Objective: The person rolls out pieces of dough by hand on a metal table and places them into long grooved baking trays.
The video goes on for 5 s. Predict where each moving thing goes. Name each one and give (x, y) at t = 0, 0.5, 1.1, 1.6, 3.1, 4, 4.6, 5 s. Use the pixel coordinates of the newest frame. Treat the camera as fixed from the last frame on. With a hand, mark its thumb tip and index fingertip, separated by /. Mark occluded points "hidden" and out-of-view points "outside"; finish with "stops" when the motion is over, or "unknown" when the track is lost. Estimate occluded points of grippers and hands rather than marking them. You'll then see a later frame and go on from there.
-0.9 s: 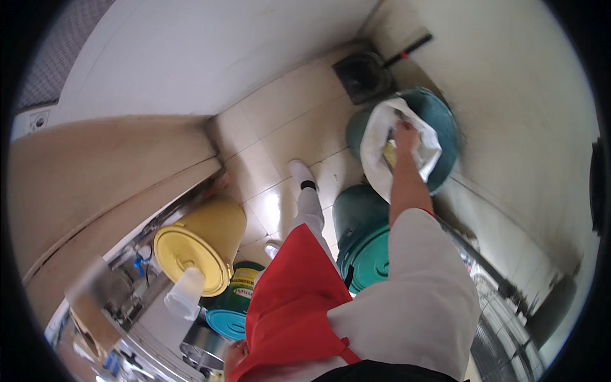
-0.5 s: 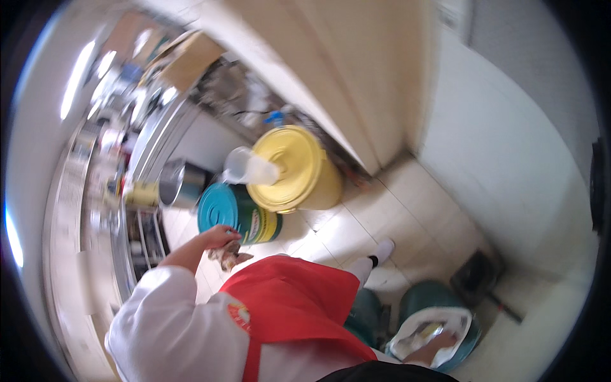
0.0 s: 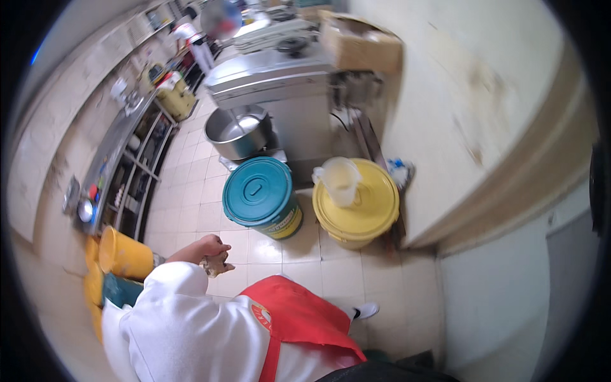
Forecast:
beige cleaning cloth: (216, 266) (207, 230) (155, 170) (164, 122) (219, 39) (230, 23) (232, 22) (227, 26)
left hand: (233, 246)/(224, 245) (201, 230)/(199, 223) (154, 178)/(151, 176) (162, 127)/(161, 125) (216, 37)/(220, 40) (226, 27)/(226, 27) (227, 21)/(227, 22) (222, 28)/(220, 29)
right hand: (411, 357)/(417, 359) (231, 219)/(235, 215) (158, 158)/(160, 159) (166, 112)/(168, 114) (216, 42)/(218, 42) (233, 20)/(233, 20) (239, 18)/(235, 21) (230, 23)/(231, 24)

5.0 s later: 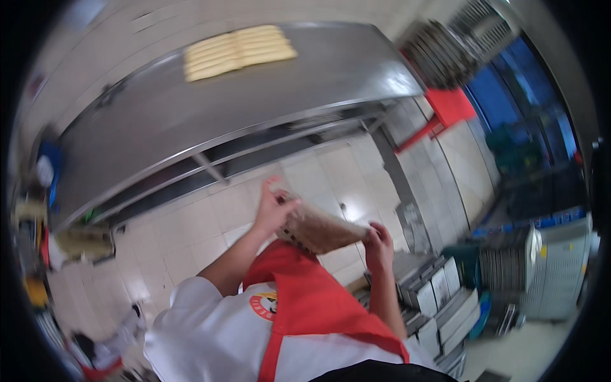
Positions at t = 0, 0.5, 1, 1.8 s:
beige cleaning cloth: (320, 230) (386, 81) (358, 46) (398, 82)
left hand: (299, 203)/(290, 185) (370, 72)/(363, 61) (355, 45)/(347, 36) (402, 86)/(396, 78)
right hand: (367, 231)/(371, 222) (400, 76)/(403, 65) (352, 40)/(348, 36) (401, 87)/(398, 79)

